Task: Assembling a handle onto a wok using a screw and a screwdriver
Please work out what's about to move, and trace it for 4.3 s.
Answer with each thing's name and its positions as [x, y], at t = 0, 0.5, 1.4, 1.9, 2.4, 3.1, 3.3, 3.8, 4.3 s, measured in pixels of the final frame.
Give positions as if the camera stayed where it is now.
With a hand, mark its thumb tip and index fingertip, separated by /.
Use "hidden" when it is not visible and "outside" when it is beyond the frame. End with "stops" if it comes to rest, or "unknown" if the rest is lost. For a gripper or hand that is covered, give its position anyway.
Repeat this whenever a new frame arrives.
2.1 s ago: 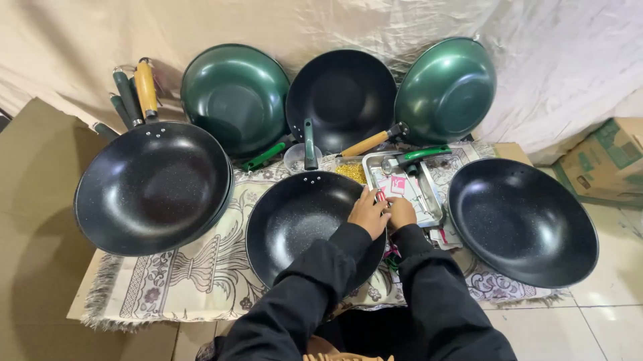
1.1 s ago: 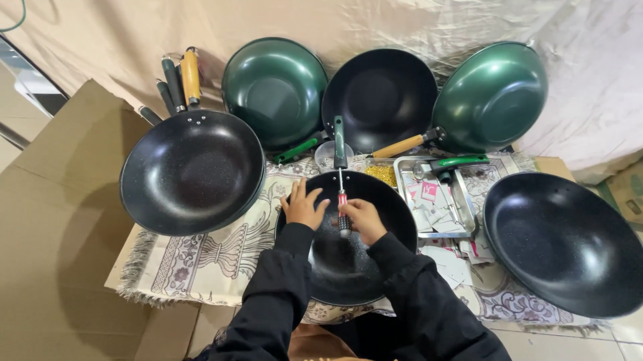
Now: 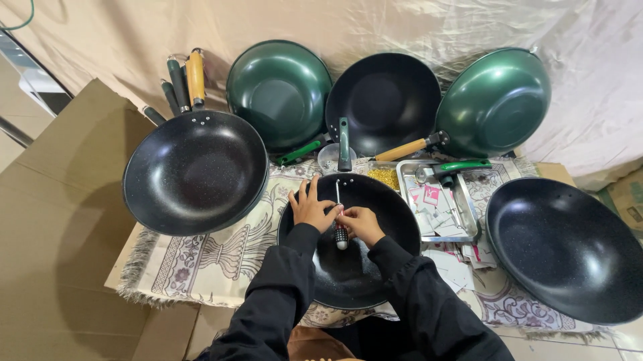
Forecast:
right hand: [335, 215]/[341, 216] [339, 214]/[338, 215] [330, 227]/[338, 224] [330, 232]/[334, 227] [333, 226]/[335, 224] [335, 221]/[340, 223] stops

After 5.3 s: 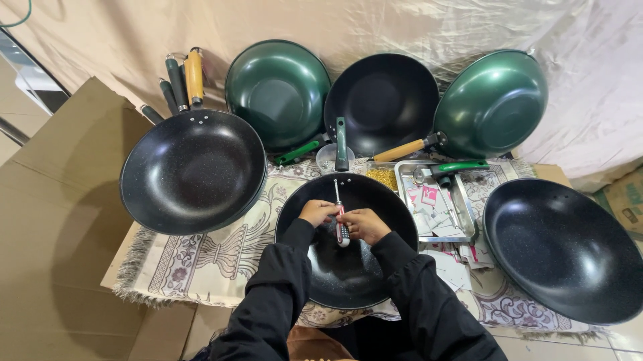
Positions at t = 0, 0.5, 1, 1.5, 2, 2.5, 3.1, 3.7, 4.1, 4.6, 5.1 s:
left hand: [342, 207]/[338, 207] [344, 212]/[340, 209] [348, 210]/[345, 216] [353, 228]/[344, 211] stops

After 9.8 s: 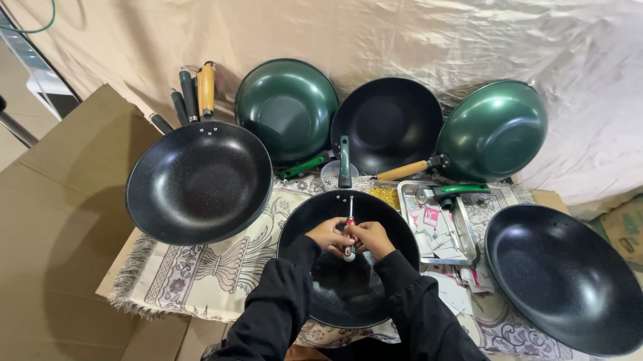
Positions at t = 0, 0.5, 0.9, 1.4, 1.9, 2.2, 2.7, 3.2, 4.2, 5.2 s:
red and black screwdriver: [350, 228] [351, 228] [352, 227] [352, 228] [357, 225] [406, 202] [420, 212] [419, 222] stops
black wok with dark green handle: [349, 259] [349, 259] [349, 259] [349, 259] [349, 259] [349, 259] [349, 259] [349, 259] [332, 253] [326, 250]
left hand: [354, 241]/[349, 220] [356, 245]/[351, 221] [356, 239]/[351, 218] [355, 241]/[350, 219] [359, 243]/[355, 215] [403, 221]/[405, 191] [419, 217]/[417, 205] [406, 211]/[394, 189] [390, 223]/[387, 203] [390, 203]/[390, 200]
right hand: [343, 227]/[350, 237] [346, 227]/[351, 237] [346, 226]/[354, 235] [346, 228]/[354, 238] [350, 228]/[355, 234] [398, 206]/[401, 209] [416, 218]/[418, 222] [418, 203]/[419, 204] [385, 226]/[388, 228] [423, 192]/[421, 189]

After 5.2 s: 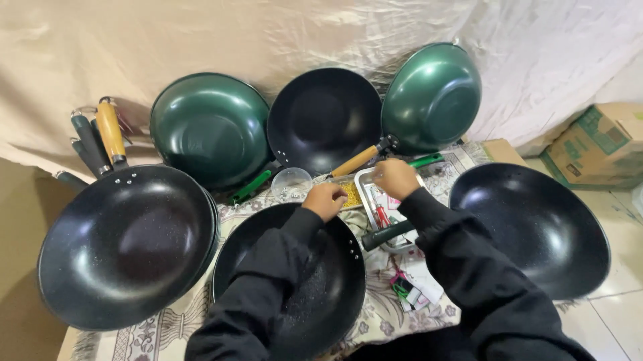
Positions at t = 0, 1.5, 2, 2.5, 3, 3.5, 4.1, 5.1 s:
small metal pin: hidden [343, 173] [346, 168] [343, 174] [355, 192] [359, 206] [359, 216] [358, 216]
left hand: [346, 199]/[346, 195] [339, 176]/[338, 176] [342, 165]/[342, 164] [324, 158]/[326, 159] [351, 196]/[351, 189] [357, 211]/[354, 206] [357, 222]/[355, 217] [356, 223]/[355, 221]
right hand: [376, 179]/[374, 175] [348, 173]/[348, 171] [342, 181]/[342, 167] [347, 177]/[348, 173] [361, 190]/[357, 191] [367, 207]/[362, 207] [364, 217]/[361, 214] [362, 217]/[363, 214]

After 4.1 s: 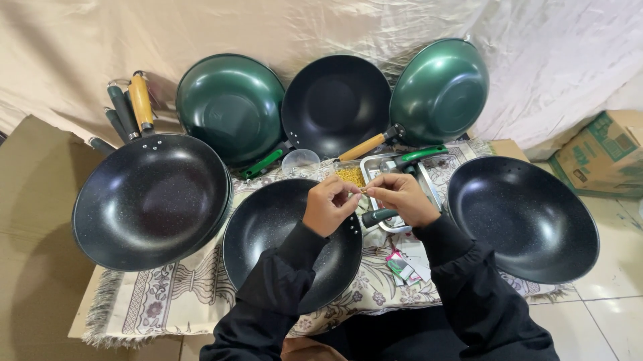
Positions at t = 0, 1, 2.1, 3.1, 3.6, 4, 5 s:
small metal pin: [363, 191] [362, 190] [362, 174] [368, 164] hidden hidden hidden
left hand: [360, 195]/[359, 190] [359, 195]/[359, 194] [360, 169]/[357, 167] [366, 162]/[364, 159] [388, 181]/[386, 180] [424, 213]/[421, 212] [408, 245]/[411, 244]
right hand: [368, 192]/[365, 190] [365, 192]/[366, 189] [368, 164]/[365, 166] [368, 163]/[368, 169] [416, 179]/[417, 180] [434, 187]/[439, 192] [424, 243]/[422, 242]

